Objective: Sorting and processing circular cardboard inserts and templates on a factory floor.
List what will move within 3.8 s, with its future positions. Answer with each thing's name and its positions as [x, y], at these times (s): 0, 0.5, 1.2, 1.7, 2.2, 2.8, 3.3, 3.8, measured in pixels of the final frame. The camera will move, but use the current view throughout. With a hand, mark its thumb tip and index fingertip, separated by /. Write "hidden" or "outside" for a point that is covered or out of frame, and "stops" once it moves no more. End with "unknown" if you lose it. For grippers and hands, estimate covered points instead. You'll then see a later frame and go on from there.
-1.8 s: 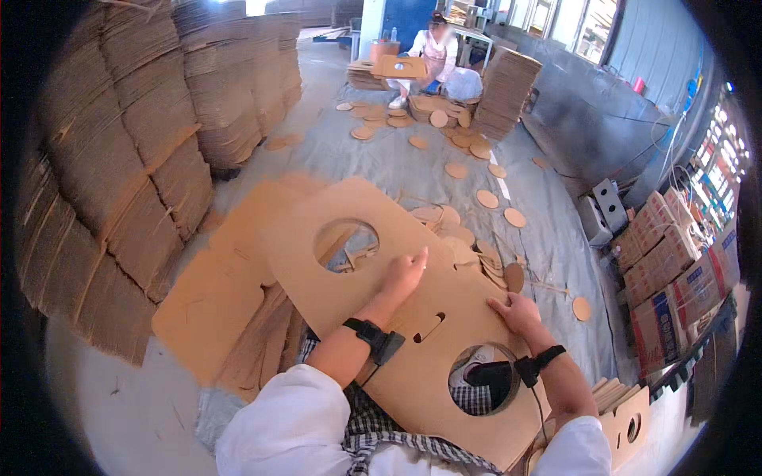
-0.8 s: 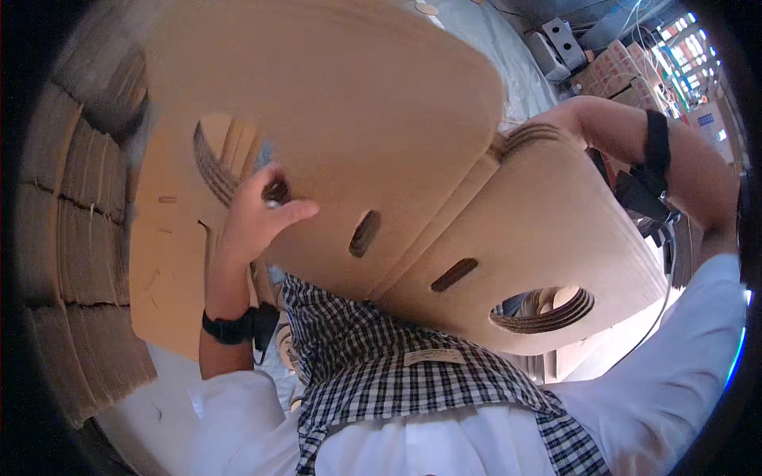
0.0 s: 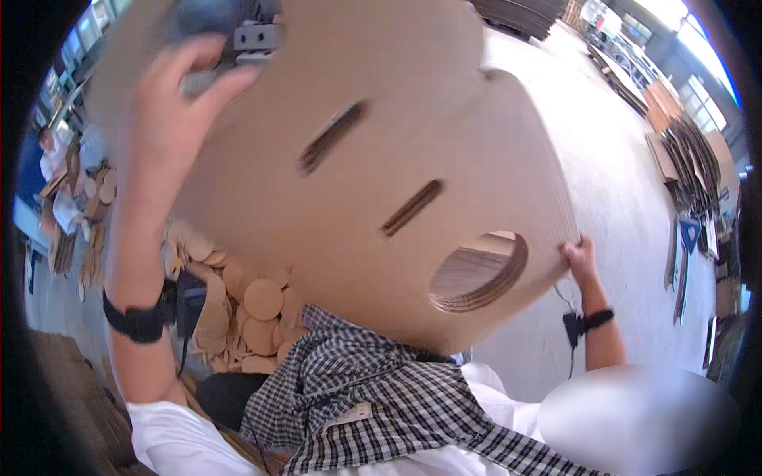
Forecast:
stack of die-cut cardboard templates: [375, 173] [474, 144] hidden hidden hidden [519, 144] stops
stack of die-cut cardboard templates: [210, 475] [210, 475] [210, 475] [202, 460] outside outside [299, 388] [303, 356]
metal rod with a bent end: [168, 332] [157, 259] hidden hidden outside hidden hidden [112, 450]
left hand: [235, 74]/[214, 45] [177, 242]/[162, 231] outside outside outside unknown
right hand: [558, 244]/[559, 239] [512, 226]/[520, 230] [180, 246]/[175, 235] [161, 349]/[151, 335] [116, 297]/[115, 292] outside [378, 94]/[390, 88] [228, 282]/[260, 260]

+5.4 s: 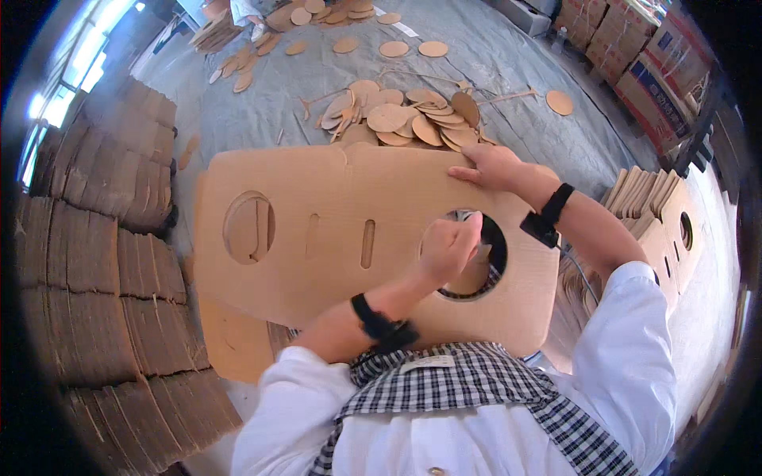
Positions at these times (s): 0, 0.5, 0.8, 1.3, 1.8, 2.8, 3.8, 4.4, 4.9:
stack of die-cut cardboard templates: [363, 244] [359, 244] [354, 238] [365, 235] [365, 233] [385, 208] [386, 223] [389, 226] [353, 255]
metal rod with a bent end: hidden [341, 223] [399, 220] [393, 212] [272, 222] [261, 257] [292, 278] [275, 268] [271, 275]
left hand: [476, 220]/[469, 256] [307, 184]/[327, 221] [382, 196]/[386, 230] [375, 191]/[382, 222] [237, 200]/[259, 222] [217, 267]/[263, 285] [275, 292]/[293, 306] [222, 264]/[262, 290] [266, 250]/[270, 256]
right hand: [457, 172]/[480, 167] [460, 166]/[483, 165] [458, 171]/[481, 168] [460, 164]/[485, 164] [464, 166]/[482, 163] [507, 109]/[529, 100] [502, 134]/[525, 130] [511, 136]/[536, 136] [534, 112]/[554, 131]

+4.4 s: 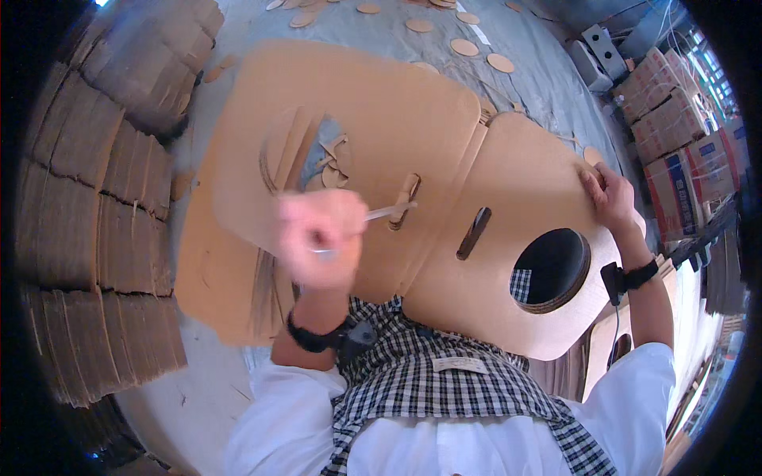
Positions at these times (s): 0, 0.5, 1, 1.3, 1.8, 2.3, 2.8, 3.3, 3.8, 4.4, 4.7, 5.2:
stack of die-cut cardboard templates: [437, 212] [430, 231] [425, 270] [427, 263] [436, 259] [434, 221] [478, 203] [697, 305] [647, 304] hidden hidden hidden
stack of die-cut cardboard templates: [208, 250] [208, 250] [208, 250] [208, 250] [208, 250] [208, 250] [208, 250] [208, 250] [208, 250] [208, 250] [205, 167] [241, 164]
metal rod with a bent end: [363, 219] [318, 223] [320, 232] [322, 237] [325, 247] [346, 214] [337, 198] [328, 181] [317, 162] [252, 340] hidden hidden
left hand: [294, 193]/[329, 240] [329, 193]/[318, 202] [329, 247]/[328, 235] [330, 234]/[331, 224] [335, 223]/[337, 219] [358, 184]/[342, 205] [357, 136]/[348, 143] [705, 177]/[699, 158] [358, 153]/[344, 163] [252, 332]/[250, 340] [264, 327]/[259, 335] [262, 339]/[270, 347]
right hand: [582, 175]/[598, 183] [621, 167]/[624, 187] [585, 145]/[588, 155] [442, 167]/[461, 174] [426, 129]/[441, 138] [516, 252]/[493, 236] [602, 301]/[598, 289] [600, 433]/[600, 416] [591, 366]/[581, 356] [405, 128]/[407, 135] [346, 127]/[351, 125] [335, 93]/[345, 85]

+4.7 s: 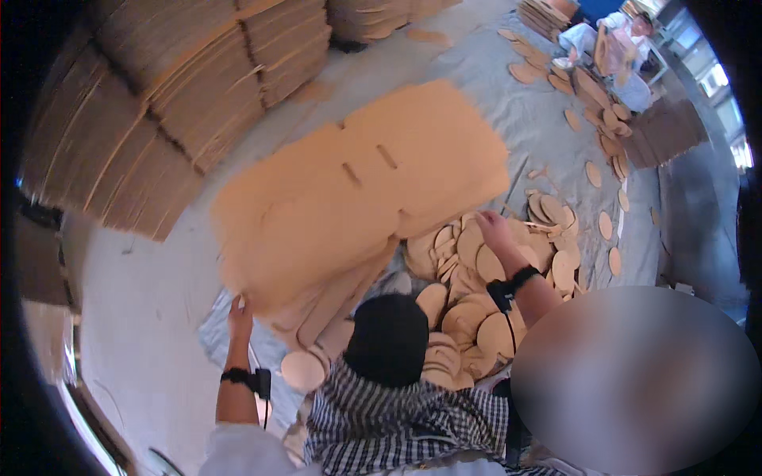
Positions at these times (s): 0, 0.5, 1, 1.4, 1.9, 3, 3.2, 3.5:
stack of die-cut cardboard templates: [363, 178] [372, 163] [358, 173] [340, 124] [385, 149] [387, 195] [436, 201] [522, 352]
metal rod with a bent end: hidden hidden hidden [205, 318] [236, 344] hidden hidden hidden
left hand: [246, 301]/[234, 299] [234, 305]/[235, 315] [187, 295]/[181, 284] [176, 272]/[181, 274] [227, 301]/[231, 310] [114, 213]/[132, 206] [90, 151]/[119, 144] [368, 109]/[360, 109]
right hand: [476, 213]/[478, 212] [485, 164]/[497, 163] [525, 162]/[525, 154] [515, 111]/[514, 106] [480, 153]/[491, 151] [607, 153]/[583, 151] [683, 186]/[659, 175] [658, 392]/[644, 392]

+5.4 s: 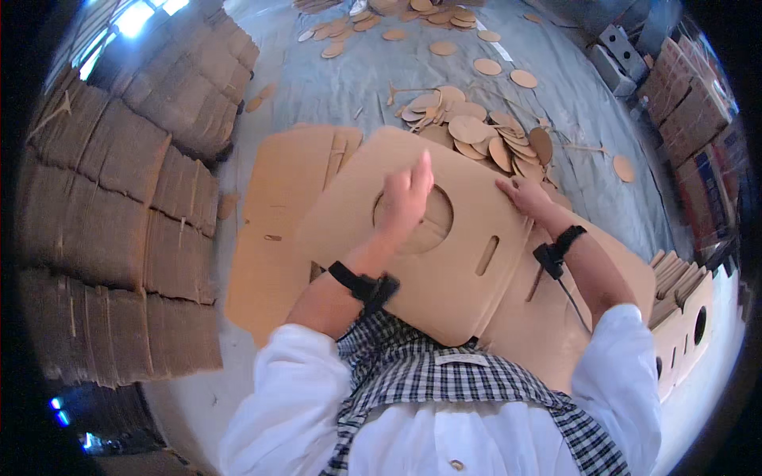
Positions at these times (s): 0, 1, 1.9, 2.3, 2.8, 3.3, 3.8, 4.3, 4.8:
stack of die-cut cardboard templates: [500, 268] [506, 275] [505, 271] [510, 267] [510, 268] [505, 269] [513, 268] [437, 213] [418, 233]
metal rod with a bent end: hidden hidden hidden hidden [262, 263] hidden hidden hidden [518, 255]
left hand: [426, 146]/[423, 174] [441, 175]/[431, 206] [395, 120]/[405, 161] [276, 224]/[275, 222] [285, 203]/[282, 211] [431, 167]/[424, 193] [446, 189]/[438, 207] [360, 110]/[342, 126] [449, 315]/[456, 311]
right hand: [502, 180]/[513, 185] [504, 186]/[514, 193] [505, 185]/[515, 187] [497, 175]/[514, 179] [488, 163]/[507, 173] [478, 160]/[498, 171] [592, 213]/[601, 215] [554, 178]/[554, 189] [516, 185]/[534, 200]

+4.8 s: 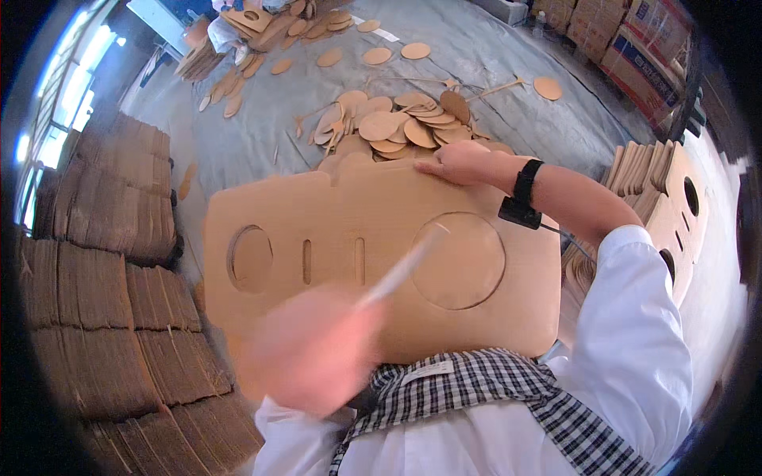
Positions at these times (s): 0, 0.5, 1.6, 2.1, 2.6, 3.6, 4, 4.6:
stack of die-cut cardboard templates: [351, 259] [352, 258] [366, 258] [362, 257] [365, 247] [371, 248] stops
metal rod with a bent end: [383, 288] hidden [349, 213] [333, 218] [324, 221] [308, 220] [384, 209] [305, 197]
left hand: [305, 390]/[335, 372] [461, 214]/[461, 251] [288, 162]/[327, 203] [338, 179]/[353, 207] [318, 205]/[349, 227] [291, 206]/[336, 230] [383, 203]/[393, 227] [290, 194]/[319, 217]
right hand: [425, 168]/[456, 171] [423, 166]/[455, 171] [441, 158]/[470, 165] [439, 162]/[467, 166] [437, 156]/[463, 160] [412, 164]/[439, 157] stops

